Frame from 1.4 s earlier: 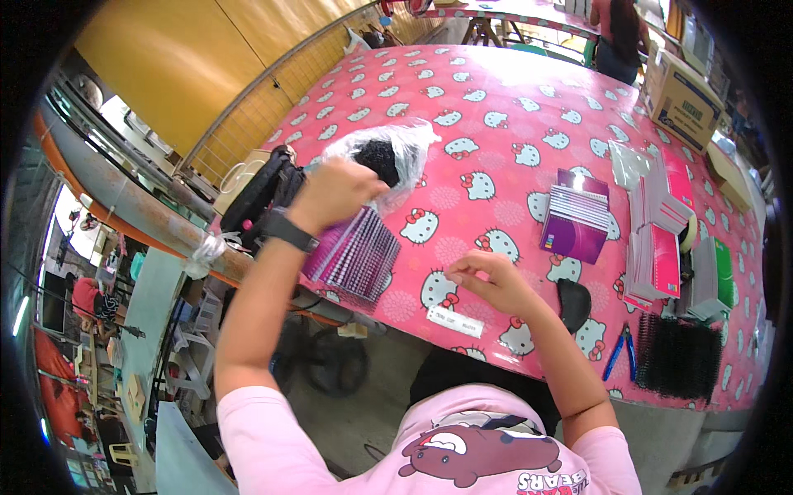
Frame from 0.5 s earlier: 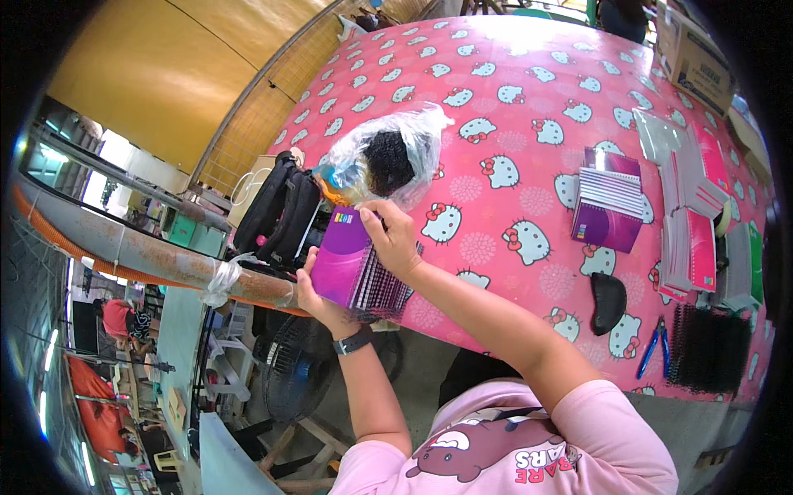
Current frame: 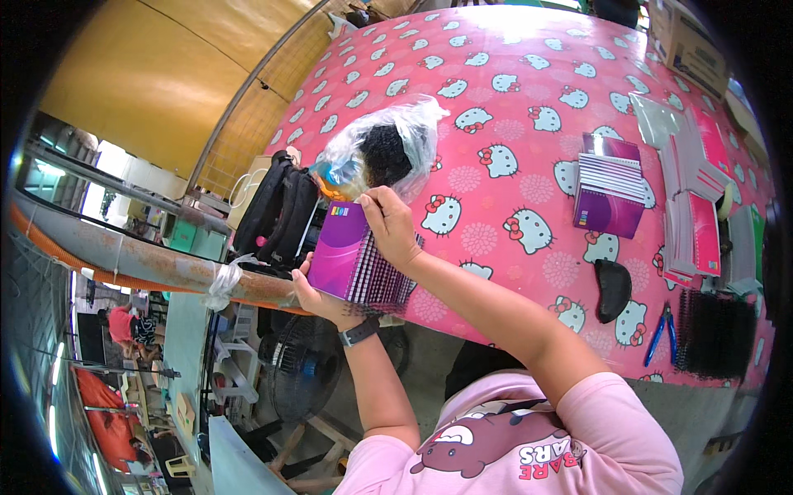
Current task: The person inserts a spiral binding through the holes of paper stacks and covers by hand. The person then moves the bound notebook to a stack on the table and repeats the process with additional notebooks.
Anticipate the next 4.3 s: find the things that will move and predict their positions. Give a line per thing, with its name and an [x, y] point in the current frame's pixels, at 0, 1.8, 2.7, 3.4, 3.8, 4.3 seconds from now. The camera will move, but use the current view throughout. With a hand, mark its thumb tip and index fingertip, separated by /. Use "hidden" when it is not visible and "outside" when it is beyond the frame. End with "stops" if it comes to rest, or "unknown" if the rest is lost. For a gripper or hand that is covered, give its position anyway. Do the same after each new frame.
purple notebook: [607, 214] [547, 292] [551, 310] [551, 317] [551, 314] [559, 306]
black spiral coil: hidden hidden [680, 308] [686, 310] [682, 315] [619, 318]
left hand: [289, 277]/[310, 254] [532, 300]/[529, 279] [571, 324]/[580, 316] [578, 337]/[582, 324] [581, 334]/[583, 323] [587, 322]/[588, 312]
right hand: [362, 200]/[366, 203] [573, 305]/[578, 294] [675, 305]/[686, 300] [701, 296]/[699, 303] [683, 308]/[680, 297] [615, 320]/[613, 306]

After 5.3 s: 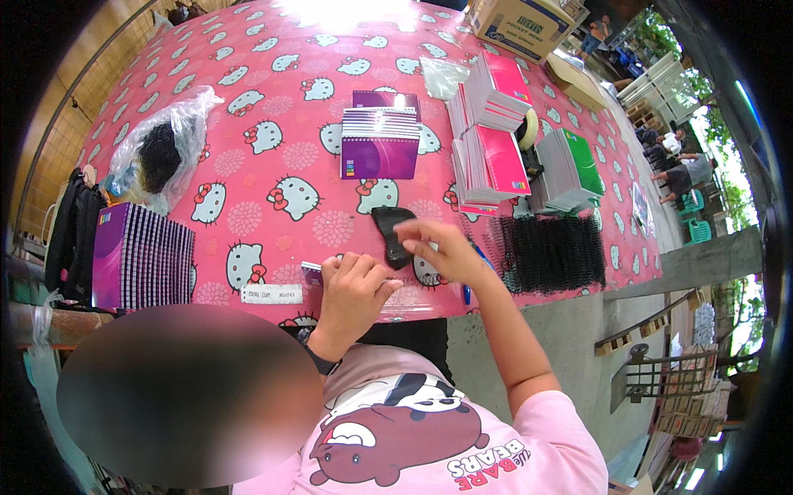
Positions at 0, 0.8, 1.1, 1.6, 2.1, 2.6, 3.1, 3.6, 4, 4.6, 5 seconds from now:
purple notebook: [347, 276] [345, 295] [346, 292] [336, 282] [347, 287] [353, 283] [347, 275] [349, 277] [330, 274] [110, 251] [106, 247]
black rubber pad: [393, 231] [419, 271] [411, 293] [387, 287] [361, 277] [370, 229] [361, 236] [361, 236] [361, 236] [361, 236] [410, 207]
black spiral coil: [415, 283] [406, 306] [399, 305] [374, 294] [370, 297] [364, 285] [350, 267] [360, 272] [333, 269] [131, 247] [125, 237]
left hand: [393, 290]/[388, 272] [368, 305]/[357, 294] [370, 304]/[359, 290] [350, 289]/[316, 251] [349, 296]/[327, 277] [356, 289]/[331, 271] [361, 277]/[337, 260] [357, 276]/[343, 268] [337, 271]/[325, 257] [87, 283]/[83, 278] [140, 255]/[115, 233]
right hand: [406, 256]/[398, 230] [444, 278]/[405, 271] [417, 295]/[395, 277] [396, 295]/[381, 272] [372, 280]/[367, 262] [369, 247]/[380, 207] [358, 277]/[350, 254] [352, 277]/[357, 262] [342, 279]/[339, 245] [384, 250]/[386, 218] [412, 220]/[422, 189]

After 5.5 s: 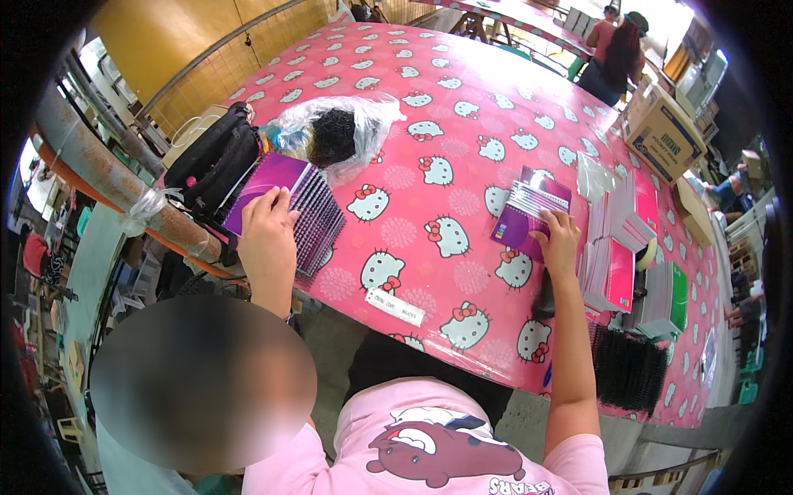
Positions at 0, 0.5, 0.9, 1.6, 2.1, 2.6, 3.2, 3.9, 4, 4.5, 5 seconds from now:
purple notebook: [522, 231] [465, 291] [474, 324] [480, 329] [481, 325] [483, 321] [474, 317] [468, 321] stops
black rubber pad: [544, 297] [544, 297] [544, 297] [544, 297] [544, 297] [544, 297] [544, 297] [544, 297] [552, 290] [534, 295] [514, 324]
black spiral coil: [295, 192] [285, 205] stops
black spiral coil: hidden hidden hidden [590, 352] [606, 353] [529, 337] [519, 340] [510, 350] [512, 350] [505, 354] [503, 353]
left hand: [291, 215]/[282, 190] [448, 296]/[443, 265] [470, 328]/[472, 301] [491, 343]/[507, 334] [497, 341]/[506, 332] [493, 338]/[504, 332] [487, 336]/[502, 325] [493, 348]/[500, 333] [497, 349]/[502, 333] [492, 346]/[491, 331] [478, 343]/[478, 326]
right hand: [534, 232]/[543, 213] [492, 297]/[500, 289] [501, 324]/[505, 319] [589, 341]/[602, 335] [611, 339]/[621, 329] [525, 349]/[526, 330] [510, 337]/[513, 322] [525, 319]/[537, 293] [531, 309]/[548, 278] [520, 315]/[532, 287] [513, 352]/[506, 329]

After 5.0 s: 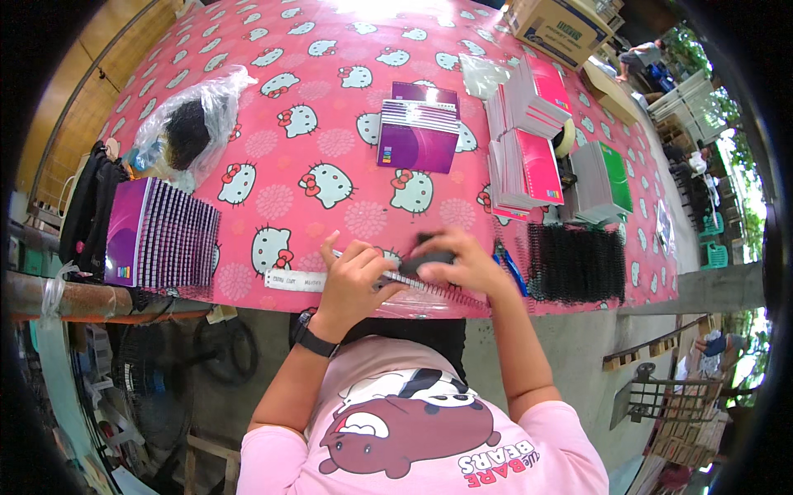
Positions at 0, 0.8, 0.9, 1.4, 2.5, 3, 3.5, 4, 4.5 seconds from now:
purple notebook: [375, 271] [380, 271] [380, 272] [384, 271] [386, 266] [379, 272] [330, 271] [141, 241] [131, 232]
black rubber pad: [426, 257] [409, 251] [398, 250] [395, 235] [409, 224] stops
black spiral coil: [431, 290] [401, 278] [399, 277] [392, 270] [389, 263] [377, 269] [326, 266] [180, 225] [153, 229]
left hand: [400, 287]/[393, 268] [383, 276]/[358, 256] [383, 276]/[357, 257] [384, 275]/[356, 254] [388, 271]/[376, 258] [389, 270]/[367, 257] [344, 265]/[313, 263] [162, 278]/[146, 254] [100, 263]/[111, 235]
right hand: [439, 287]/[425, 263] [420, 278]/[400, 256] [402, 269]/[399, 243] [395, 254]/[397, 223] [380, 274]/[387, 254] [386, 274]/[381, 257] [337, 272]/[334, 257] [172, 170]/[168, 152] [146, 178]/[148, 172]

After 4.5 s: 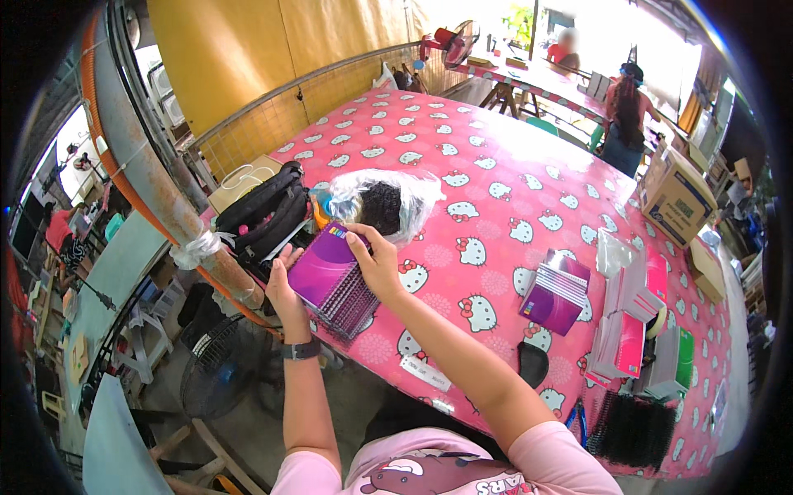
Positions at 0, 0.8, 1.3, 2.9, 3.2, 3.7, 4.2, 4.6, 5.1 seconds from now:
purple notebook: [549, 309] [546, 309] [510, 332] [483, 393] [483, 392] stops
black spiral coil: hidden hidden hidden [587, 403] [559, 409] [528, 417] [522, 420] [519, 422] [521, 431]
left hand: [272, 261]/[289, 248] [278, 349]/[277, 330] [473, 356]/[458, 330] [500, 404]/[505, 400] [502, 404]/[509, 396] [502, 411]/[505, 406] [501, 410]/[505, 405] [505, 415]/[513, 407] [508, 423]/[517, 412]
right hand: [352, 233]/[351, 228] [553, 301]/[560, 284] [522, 339]/[529, 330] [593, 389]/[598, 378] [557, 405]/[557, 388] [515, 422]/[518, 409] [518, 421]/[517, 403] [520, 419]/[522, 392] [520, 389]/[533, 354]

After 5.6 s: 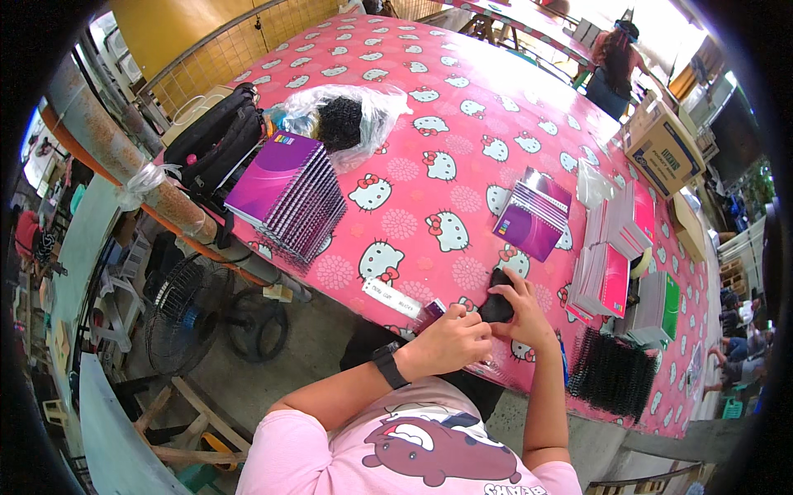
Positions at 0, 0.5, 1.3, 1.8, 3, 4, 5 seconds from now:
purple notebook: [451, 327] [456, 333] [465, 334] [455, 325] [477, 315] [440, 313] [260, 179]
black rubber pad: [498, 298] [519, 320] [497, 344] [492, 322] [518, 287] stops
black spiral coil: [493, 368] [494, 362] [486, 353] [473, 334] [491, 316] [440, 304] [280, 190]
left hand: [485, 359]/[485, 348] [469, 348]/[468, 335] [467, 348]/[483, 305] [450, 328]/[439, 307] [474, 319]/[465, 306] [445, 313]/[432, 299] [223, 186]/[226, 173]
right hand: [492, 328]/[497, 286] [520, 345]/[511, 319] [510, 346]/[495, 329] [498, 328]/[482, 313] [474, 321]/[484, 301] [447, 315]/[450, 299] [287, 140]/[293, 124]

